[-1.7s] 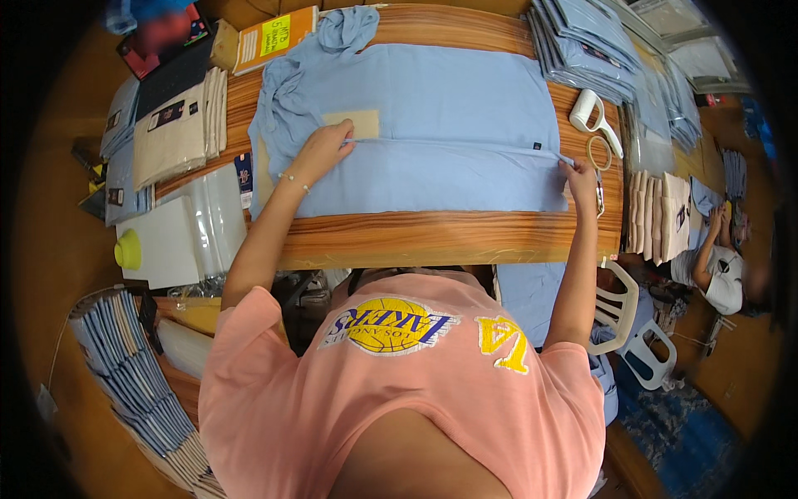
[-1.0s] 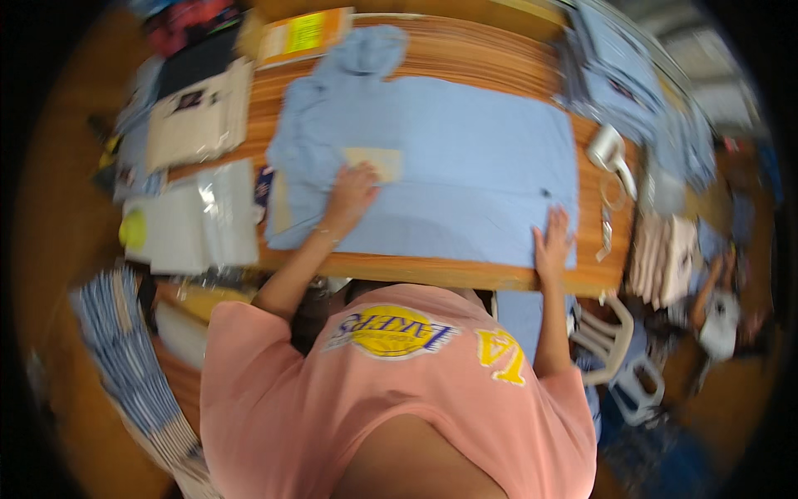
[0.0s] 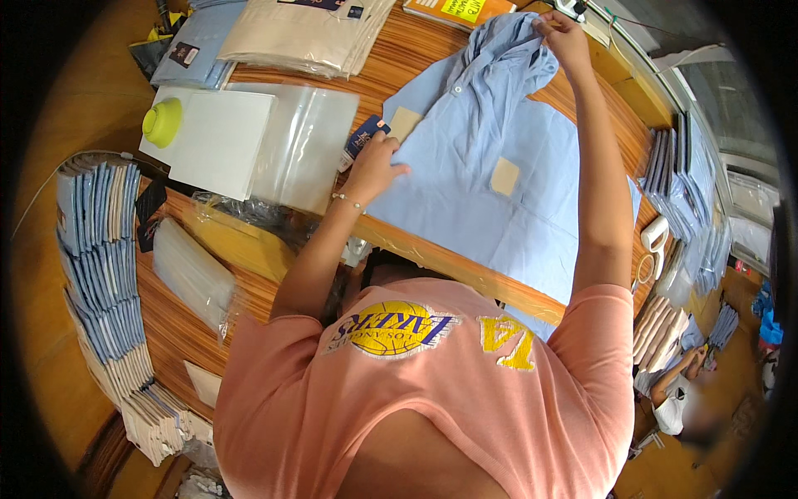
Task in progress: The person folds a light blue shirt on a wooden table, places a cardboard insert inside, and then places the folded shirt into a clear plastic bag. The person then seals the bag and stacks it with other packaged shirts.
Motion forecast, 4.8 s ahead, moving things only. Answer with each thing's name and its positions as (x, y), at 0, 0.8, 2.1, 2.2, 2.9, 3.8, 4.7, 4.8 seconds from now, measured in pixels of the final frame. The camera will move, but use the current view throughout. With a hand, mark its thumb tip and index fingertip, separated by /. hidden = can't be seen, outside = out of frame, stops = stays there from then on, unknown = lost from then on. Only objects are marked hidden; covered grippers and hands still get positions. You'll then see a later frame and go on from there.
light blue buttoned shirt: (499, 181) (516, 198) (519, 227) (519, 226) (524, 229) (502, 212) (503, 223) (504, 225)
left hand: (407, 172)/(394, 147) (372, 184)/(382, 182) (462, 227)/(476, 200) (472, 234)/(489, 209) (464, 234)/(478, 217) (478, 244)/(487, 226) (434, 172)/(425, 159) (438, 168)/(429, 159)
right hand: (534, 22)/(536, 23) (568, 264)/(573, 259) (598, 294)/(599, 289) (602, 293)/(603, 287) (629, 242)/(635, 241) (493, 117)/(464, 91) (584, 258)/(598, 240) (589, 261)/(598, 245)

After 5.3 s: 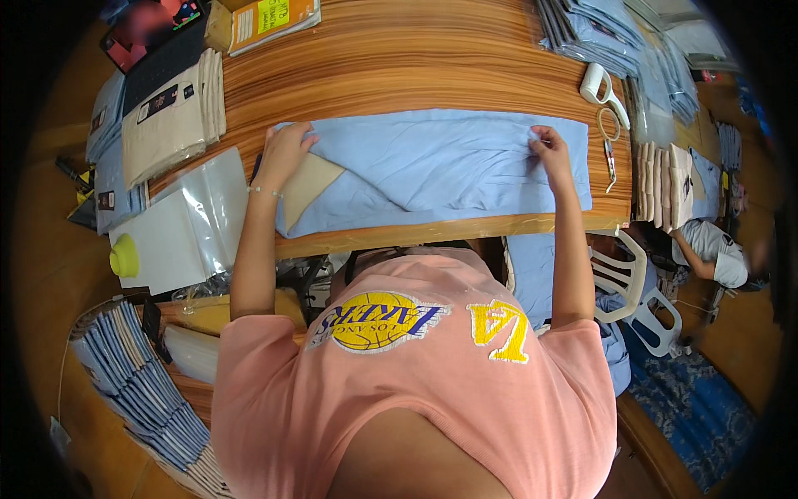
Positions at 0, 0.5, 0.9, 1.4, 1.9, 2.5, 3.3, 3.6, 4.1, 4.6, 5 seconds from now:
light blue buttoned shirt: (430, 166) (437, 166) (465, 167) (439, 165) (435, 167) (421, 165) (414, 154) (417, 156) (405, 157) stops
left hand: (316, 145)/(309, 133) (510, 180)/(511, 146) (536, 170)/(537, 167) (530, 164)/(511, 148) (543, 202)/(548, 173) (536, 201)/(530, 168) (345, 189)/(332, 173) (350, 181)/(342, 178) (320, 179)/(320, 175) (322, 182)/(321, 173) (316, 172)/(322, 172)
right hand: (533, 141)/(533, 129) (566, 169)/(579, 160) (579, 173)/(569, 157) (560, 169)/(556, 154) (542, 149)/(540, 144) (537, 137)/(517, 138) (395, 95)/(397, 86) (392, 94)/(405, 92) (366, 83)/(374, 91) (365, 77)/(365, 81) (369, 83)/(359, 73)

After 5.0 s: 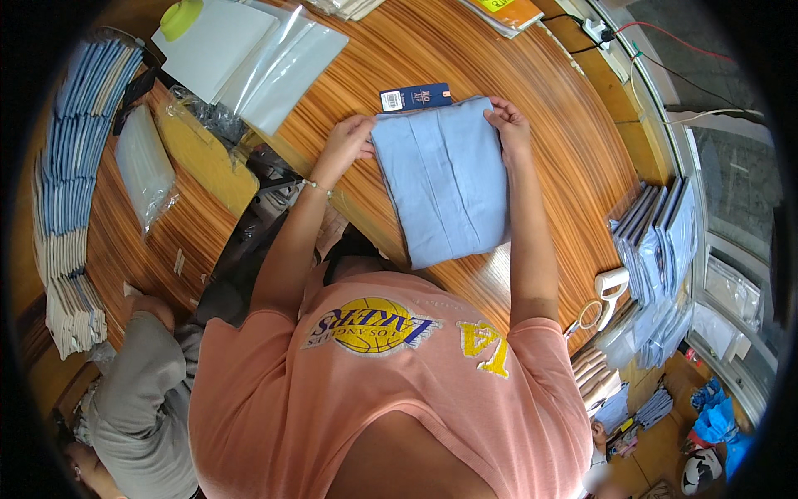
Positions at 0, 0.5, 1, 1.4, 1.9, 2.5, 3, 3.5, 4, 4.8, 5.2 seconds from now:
light blue buttoned shirt: (443, 183) (447, 182) (446, 182) (444, 181) (448, 181) (441, 176) (443, 170) (518, 183) (448, 220) stops
left hand: (378, 123)/(380, 127) (390, 140)/(379, 139) (394, 147)/(389, 157) (387, 147)/(384, 163) (373, 129)/(373, 124) (380, 121)/(374, 124) (386, 111)/(371, 109) (444, 146)/(469, 127) (372, 210)/(375, 205) (365, 227)/(361, 221) (373, 224)/(373, 218)
right hand: (484, 112)/(487, 99) (489, 122)/(498, 111) (485, 128)/(490, 113) (484, 126)/(494, 119) (484, 112)/(487, 118) (476, 103)/(479, 96) (475, 97)/(485, 95) (590, 245)/(596, 233) (455, 302)/(459, 298) (440, 284)/(443, 285) (446, 286)/(455, 282)

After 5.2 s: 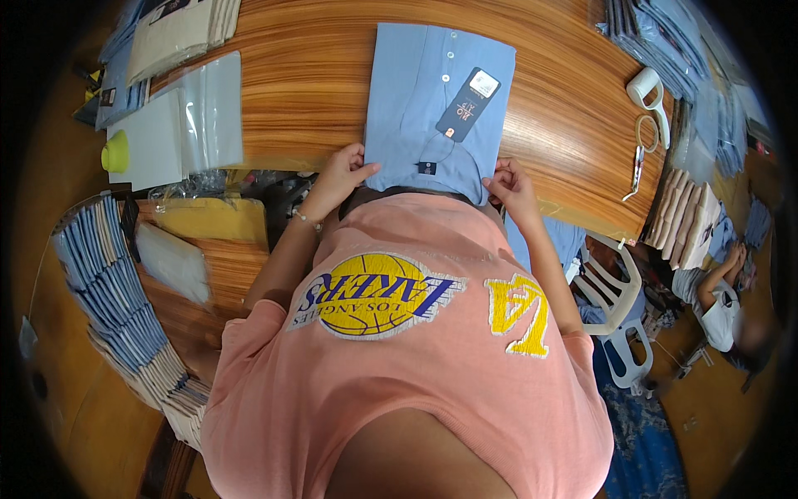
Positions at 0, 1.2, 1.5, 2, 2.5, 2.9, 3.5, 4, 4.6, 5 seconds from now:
small thread snips: (637, 168) (635, 157) (627, 164) (621, 169) (430, 194) (418, 196) (419, 192) (419, 192) (605, 154) (616, 156)
left hand: (376, 166)/(374, 161) (400, 183)/(406, 175) (412, 180)/(408, 173) (408, 184)/(405, 181) (406, 190)/(401, 185) (406, 193)/(400, 190) (404, 193)/(398, 188) (404, 191)/(399, 187) (369, 170)/(357, 171) (375, 172)/(364, 171)
right hand: (484, 179)/(491, 171) (620, 152)/(636, 150) (622, 149)/(633, 150) (615, 166)/(624, 171) (445, 196)/(448, 180) (432, 199)/(431, 181) (427, 199)/(433, 185) (425, 199)/(433, 185) (585, 152)/(602, 147) (480, 180)/(491, 170)

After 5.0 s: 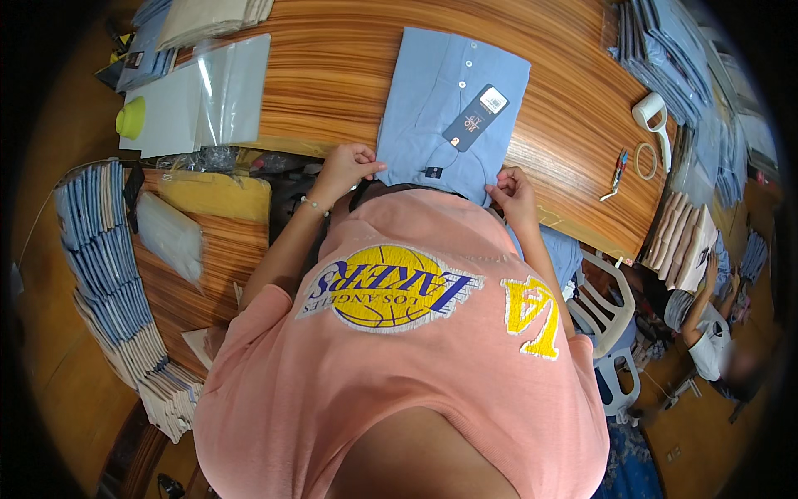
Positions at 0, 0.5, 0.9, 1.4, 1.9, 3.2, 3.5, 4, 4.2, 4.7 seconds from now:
small thread snips: (618, 172) (618, 172) (618, 172) (618, 172) (618, 172) (590, 119) (569, 129) (573, 129) (518, 105) (460, 100)
left hand: (384, 167)/(374, 165) (421, 162)/(430, 131) (437, 148)/(448, 120) (435, 88)/(435, 78) (439, 83)/(434, 81) (448, 101)/(445, 99) (445, 99)/(442, 99) stops
right hand: (486, 186)/(497, 178) (498, 150)/(514, 140) (478, 114)/(492, 98) (455, 81)/(446, 73) (462, 85)/(458, 80) (593, 123)/(595, 103) (588, 135)/(581, 116) (575, 134)/(573, 116) (520, 113)/(529, 102) (458, 110)/(469, 102)

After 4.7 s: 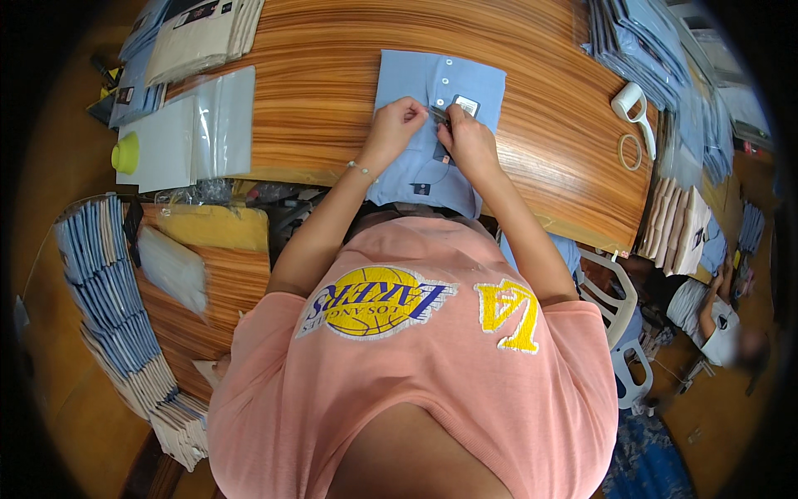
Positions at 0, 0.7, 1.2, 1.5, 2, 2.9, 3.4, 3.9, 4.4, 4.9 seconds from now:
small thread snips: (440, 116) (549, 128) (598, 153) stops
clear plastic bag: (214, 127) (214, 127) (214, 127) (214, 127) (214, 123) (413, 37) (443, 18) (451, 22) (445, 23) (447, 42)
left hand: (424, 114)/(422, 114) (362, 152)/(350, 146) (414, 164)/(426, 139) (360, 122)/(355, 93) (213, 116)/(216, 126) outside (397, 41)/(402, 41) (392, 37)/(391, 39) (402, 66)/(403, 60) (389, 90)/(390, 80)
right hand: (440, 126)/(450, 116) (540, 129)/(549, 127) (475, 122)/(484, 100) (471, 117)/(483, 93) (258, 132)/(246, 101) (473, 30)/(460, 33) (499, 57)/(493, 55) (498, 61)/(496, 66) (496, 69)/(495, 67) (494, 101)/(491, 99)

